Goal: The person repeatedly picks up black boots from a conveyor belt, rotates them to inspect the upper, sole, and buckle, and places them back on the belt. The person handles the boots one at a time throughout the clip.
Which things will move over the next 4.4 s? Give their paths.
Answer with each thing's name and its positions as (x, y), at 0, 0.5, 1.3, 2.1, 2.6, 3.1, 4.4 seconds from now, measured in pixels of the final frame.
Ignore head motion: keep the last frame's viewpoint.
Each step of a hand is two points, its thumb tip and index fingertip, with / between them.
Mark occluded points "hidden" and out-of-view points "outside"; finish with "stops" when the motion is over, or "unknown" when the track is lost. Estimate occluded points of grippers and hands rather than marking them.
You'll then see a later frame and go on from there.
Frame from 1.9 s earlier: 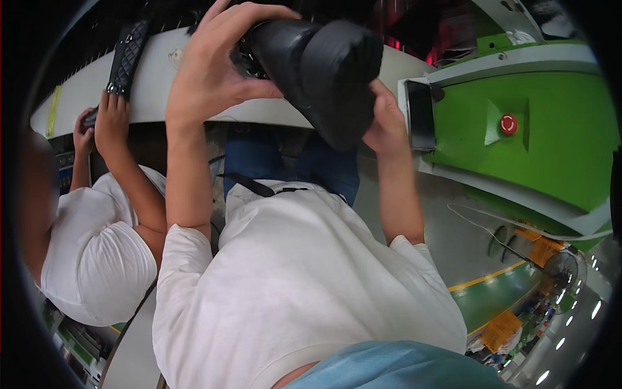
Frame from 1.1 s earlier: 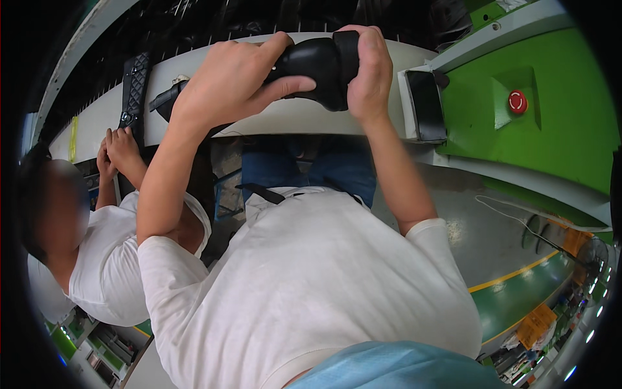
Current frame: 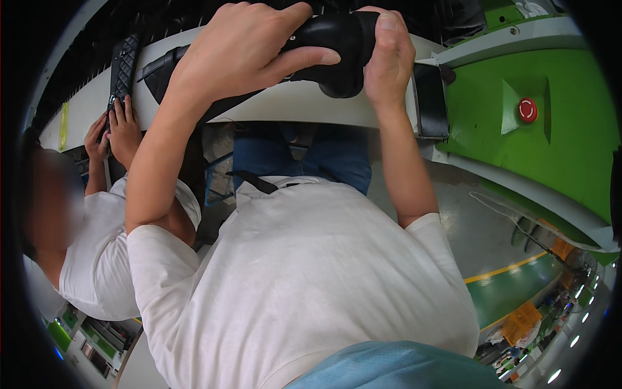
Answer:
black buckled boot: (292, 47) (320, 58) (336, 74) (284, 49) (259, 74) (259, 80) (356, 84)
left hand: (334, 56)/(282, 35) (347, 79)/(306, 42) (348, 103)/(308, 68) (268, 80)/(296, 50) (277, 123)/(262, 74) (282, 124)/(266, 77) (312, 139)/(310, 85)
right hand: (386, 19)/(361, 12) (397, 37)/(375, 21) (394, 60)/(380, 39) (314, 124)/(327, 54) (296, 113)/(289, 103) (289, 111)/(292, 85) (398, 71)/(346, 38)

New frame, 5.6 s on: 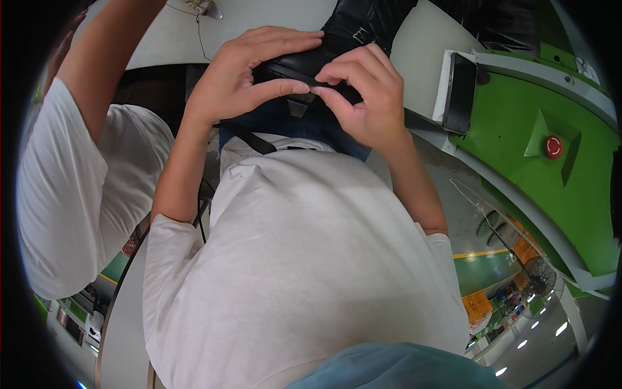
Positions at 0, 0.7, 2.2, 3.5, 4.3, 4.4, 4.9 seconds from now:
black buckled boot: (350, 31) (350, 22) (347, 39) (351, 40) (353, 37) outside (360, 22)
knife with tape-wrapped handle: (201, 6) (201, 6) (201, 6) (201, 6) (201, 6) (201, 6) outside
left hand: (296, 89)/(317, 42) (303, 88)/(319, 49) (313, 92)/(311, 53) (319, 86)/(318, 52) (301, 22)/(293, 28) (300, 25)/(297, 25) (303, 4)/(291, 16)
right hand: (318, 90)/(325, 79) (326, 94)/(332, 55) (336, 96)/(349, 64) (338, 102)/(358, 68) outside (185, 12)/outside unknown

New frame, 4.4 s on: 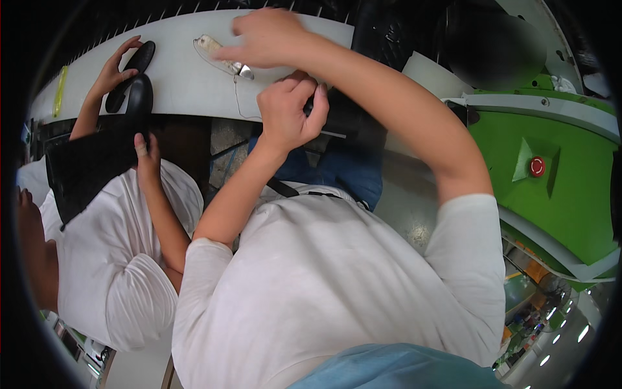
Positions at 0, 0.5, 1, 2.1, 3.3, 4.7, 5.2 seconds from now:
black buckled boot: (374, 49) (369, 87) (365, 93) (346, 111) (365, 120) (436, 96) (445, 98)
knife with tape-wrapped handle: (216, 52) (333, 11) (404, 93) (364, 94) (352, 66) (226, 68) (226, 68)
left hand: (322, 90)/(319, 90) (324, 72)/(314, 82) (344, 141)/(364, 93) (323, 121)/(335, 88) (367, 114)/(370, 71) (207, 65)/(301, 49) (247, 39)/(320, 82)
right hand: (220, 66)/(246, 42) outside (453, 59)/(421, 73) (398, 25)/(383, 63) (419, 34)/(376, 43) (415, 118)/(430, 90) (424, 122)/(447, 87)

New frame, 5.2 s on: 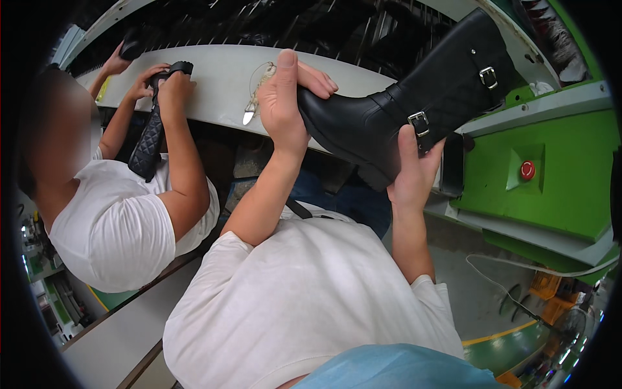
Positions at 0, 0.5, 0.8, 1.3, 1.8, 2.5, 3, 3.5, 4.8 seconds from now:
black buckled boot: (418, 102) (434, 78) (280, 3) (309, 23) (361, 62) (305, 61) hidden hidden hidden
left hand: (278, 57)/(324, 93) (304, 38)/(336, 56) (378, 64)/(325, 8) (332, 66)/(330, 46) (375, 84)/(361, 76) (302, 65)/(303, 64) unknown
right hand: (407, 127)/(429, 103) (407, 106)/(444, 91) (334, 66)/(344, 6) (348, 31)/(352, 27) (397, 41)/(381, 59) (361, 130)/(363, 133) (345, 114)/(350, 113) outside (437, 127)/(392, 119)

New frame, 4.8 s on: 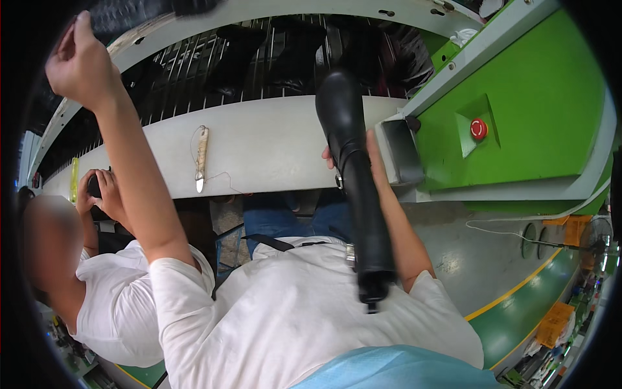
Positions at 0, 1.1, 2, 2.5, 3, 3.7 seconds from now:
black buckled boot: (355, 175) (315, 207) (308, 209) (313, 220) (318, 232) (345, 230)
right hand: (372, 126)/(327, 136) (327, 163)/(288, 165) (322, 169)/(283, 173) (330, 186)/(290, 176) (326, 204)/(324, 175) (341, 200)/(328, 177)

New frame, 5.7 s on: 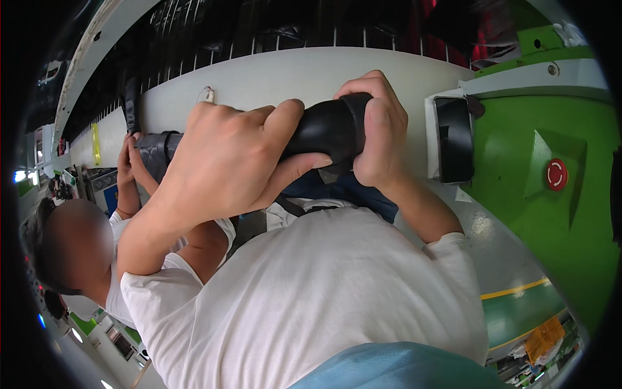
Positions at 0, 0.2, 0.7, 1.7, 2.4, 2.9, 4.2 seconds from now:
black buckled boot: (306, 134) (305, 139) (286, 111) (296, 124) (318, 128) (307, 121) (308, 112)
left hand: (309, 163)/(287, 112) (307, 172)/(299, 115) (259, 134)/(282, 113) (316, 169)/(291, 130) (307, 176)/(289, 146) (303, 177)/(289, 149) (290, 187)/(281, 155)
right hand: (359, 109)/(347, 104) (363, 125)/(357, 105) (343, 157)/(343, 126) (343, 169)/(338, 89) (327, 179)/(318, 166) (313, 169)/(305, 166) (319, 169)/(315, 135)

